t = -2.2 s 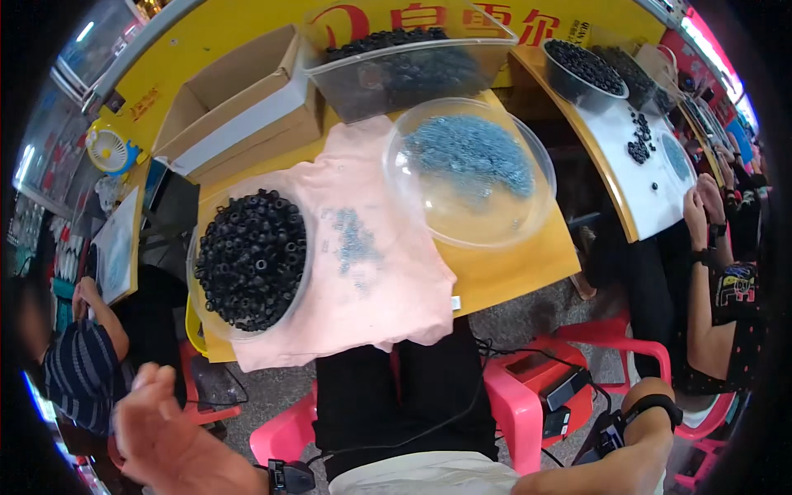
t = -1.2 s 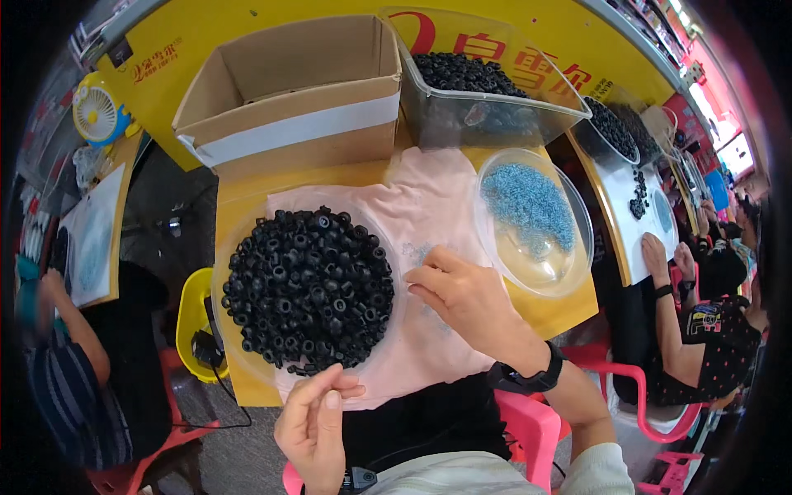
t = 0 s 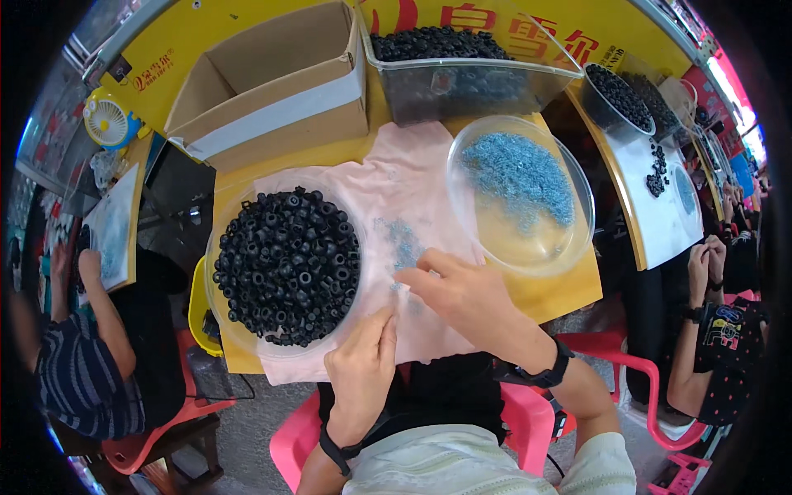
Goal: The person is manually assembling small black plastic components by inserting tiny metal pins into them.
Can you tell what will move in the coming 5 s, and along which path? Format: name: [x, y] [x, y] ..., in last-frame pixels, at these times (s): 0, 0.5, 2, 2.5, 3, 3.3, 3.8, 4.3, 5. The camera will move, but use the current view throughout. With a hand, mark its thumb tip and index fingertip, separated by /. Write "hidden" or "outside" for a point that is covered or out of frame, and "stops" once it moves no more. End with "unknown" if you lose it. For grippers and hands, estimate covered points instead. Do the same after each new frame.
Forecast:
black plastic cord-lock body: hidden hidden hidden hidden [359, 372] [392, 377] [422, 388] [399, 367] [372, 463]
tiny metal spring: hidden hidden [419, 338] [445, 329] [430, 356] [419, 381] hidden hidden hidden
left hand: [388, 324]/[388, 310] [395, 318]/[394, 301] [316, 292]/[301, 273] [298, 293]/[291, 280] [343, 384]/[347, 354] [395, 395]/[388, 366] [410, 396]/[421, 368] [395, 375]/[392, 348] [365, 474]/[371, 449]
right hand: [429, 295]/[418, 284] [423, 270]/[419, 260] [428, 346]/[429, 337] [450, 336]/[453, 326] [440, 365]/[439, 350] [432, 390]/[434, 371] [438, 395]/[442, 375] [424, 384]/[406, 358] [356, 323]/[348, 315]

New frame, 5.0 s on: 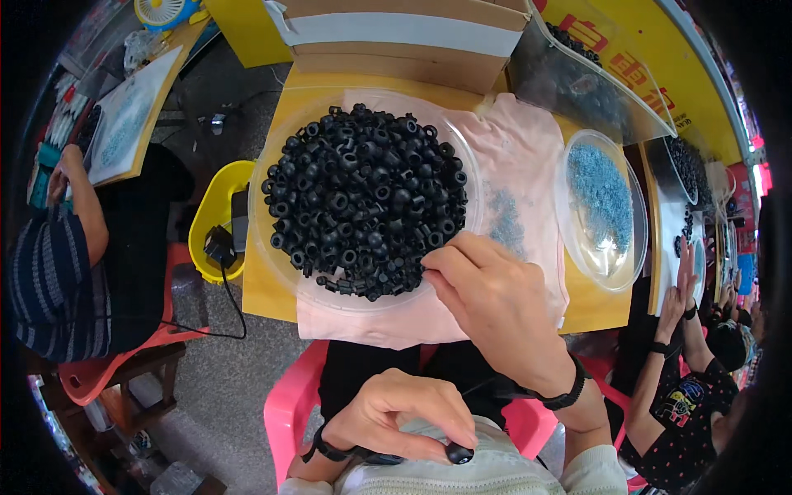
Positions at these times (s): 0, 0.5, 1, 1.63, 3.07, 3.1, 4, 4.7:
black plastic cord-lock body: [459, 453] [455, 438] [464, 414] [484, 426] [523, 301] [524, 301] [536, 305] [525, 334]
tiny metal spring: hidden hidden [470, 418] hidden [526, 298] [527, 299] hidden hidden
small black plastic plunger: hidden hidden hidden hidden [555, 294] [556, 293] [555, 298] [548, 324]
left hand: [444, 465]/[465, 437] [442, 451]/[459, 423] [452, 427]/[464, 399] [468, 440]/[485, 412] [516, 307]/[519, 292] [518, 308]/[520, 292] [531, 315]/[533, 295] [517, 339]/[518, 328]
right hand: [450, 286]/[447, 276] [379, 287]/[385, 267] [410, 266]/[412, 262] [383, 268]/[385, 257] [563, 300]/[556, 278] [564, 300]/[557, 279] [563, 306]/[557, 288] [558, 332]/[552, 315]

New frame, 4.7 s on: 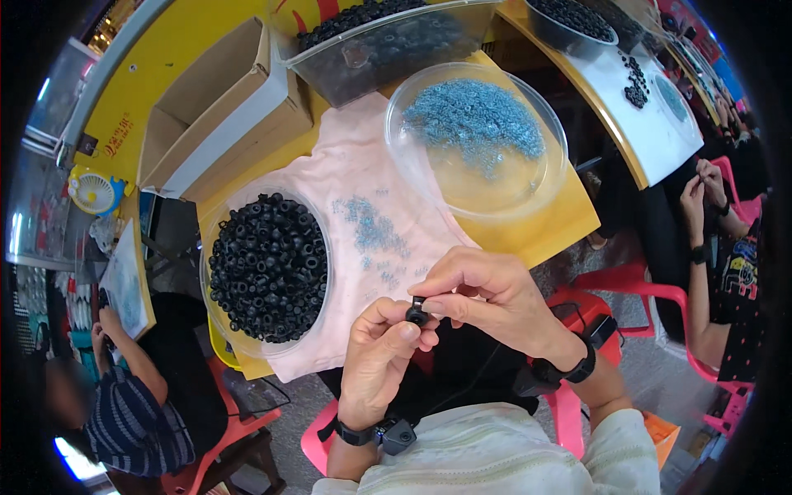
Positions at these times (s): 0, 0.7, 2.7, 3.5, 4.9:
black plastic cord-lock body: [417, 317] [401, 328] [437, 344] [427, 343] hidden
left hand: [406, 326]/[407, 314] [385, 337]/[403, 315] [421, 346]/[431, 331] [411, 336]/[419, 331] [438, 371]/[454, 365]
right hand: [437, 304]/[421, 291] [415, 353]/[406, 321] [447, 353]/[440, 323] [435, 353]/[431, 326] [444, 370]/[458, 351]

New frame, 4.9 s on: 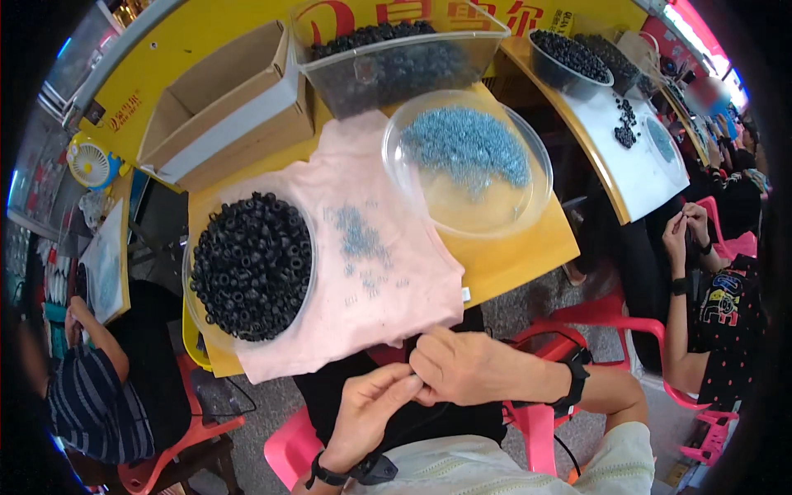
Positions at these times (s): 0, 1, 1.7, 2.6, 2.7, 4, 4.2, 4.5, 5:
black plastic cord-lock body: hidden hidden hidden [284, 300] [290, 318] [363, 338] [361, 337] [357, 346] [370, 339]
tiny metal spring: hidden hidden hidden hidden [354, 304] [381, 328] [379, 328] [379, 330] [373, 332]
left hand: [412, 380]/[428, 377] [227, 334]/[243, 326] [243, 319]/[245, 306] [294, 311]/[278, 289] [295, 331]/[282, 303] [368, 352]/[362, 312] [364, 351]/[364, 312] [366, 355]/[359, 329] [375, 350]/[364, 321]
right hand: [418, 381]/[433, 363] [439, 24]/[438, 6] [384, 316]/[369, 299] [368, 313]/[365, 302] [370, 315]/[362, 300] [396, 330]/[385, 313] [394, 325]/[385, 311] [394, 327]/[384, 315] [387, 337]/[377, 318]

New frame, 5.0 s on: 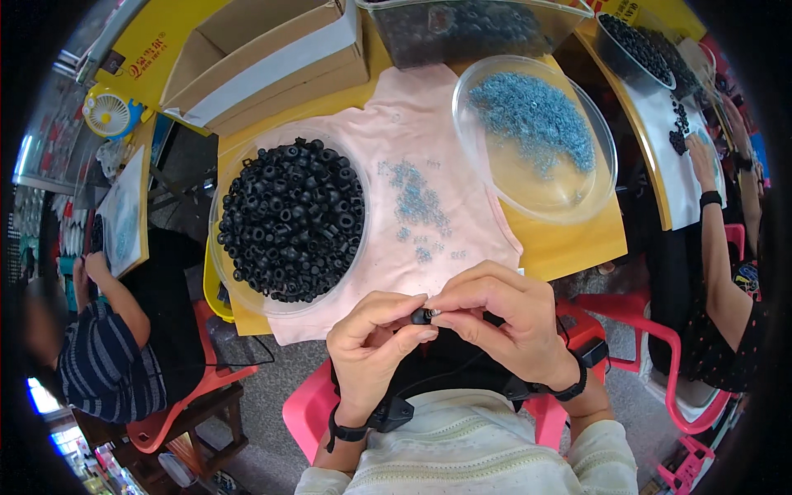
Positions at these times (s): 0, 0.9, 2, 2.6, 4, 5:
black plastic cord-lock body: [421, 317] [403, 307] [387, 315] [386, 352] [390, 344] [459, 320]
tiny metal spring: [431, 313] [406, 306] hidden [390, 354] [395, 345] hidden
small black plastic plunger: hidden hidden hidden hidden [480, 263] [474, 313]
left hand: [424, 328]/[417, 297] [394, 318]/[400, 288] [387, 326]/[393, 302] [381, 364]/[389, 344] [388, 347]/[394, 335] [453, 333]/[456, 308]
right hand: [444, 318]/[438, 298] [434, 322]/[411, 288] [421, 337]/[392, 315] [351, 282]/[343, 271] [489, 274]/[485, 261] [486, 316]/[483, 296]

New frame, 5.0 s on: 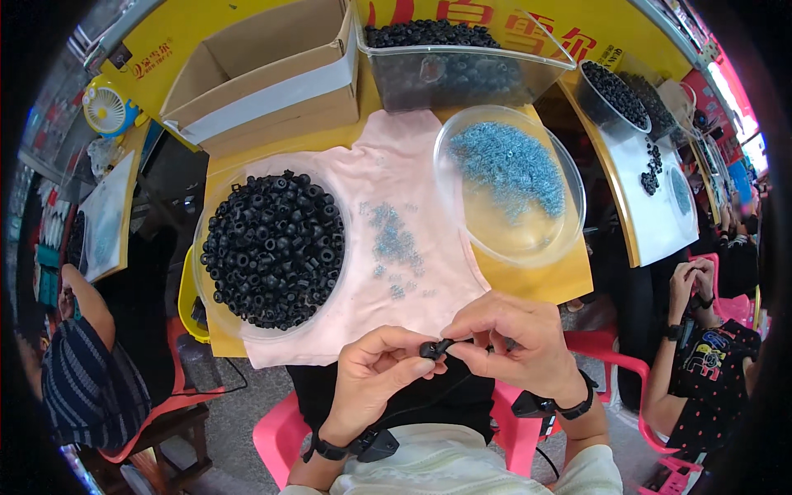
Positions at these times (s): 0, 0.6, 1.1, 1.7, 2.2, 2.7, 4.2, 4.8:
black plastic cord-lock body: [429, 351] [429, 352] [425, 349] [423, 341] [425, 354] [422, 359] [421, 348] [417, 316]
small black plastic plunger: [444, 345] [441, 347] [436, 342] [430, 331] hidden hidden hidden hidden
left hand: [424, 363]/[427, 340] [424, 367]/[426, 343] [422, 365]/[423, 345] [419, 352]/[422, 337] [412, 362]/[419, 350] [415, 370]/[408, 354] [412, 356]/[415, 344] [411, 326]/[414, 309]
right hand: [456, 348]/[453, 330] [449, 353]/[448, 334] [444, 349]/[440, 328] [440, 345]/[440, 322] [437, 370]/[438, 341] [435, 369]/[435, 344] [427, 364]/[427, 334] [423, 331]/[416, 287]

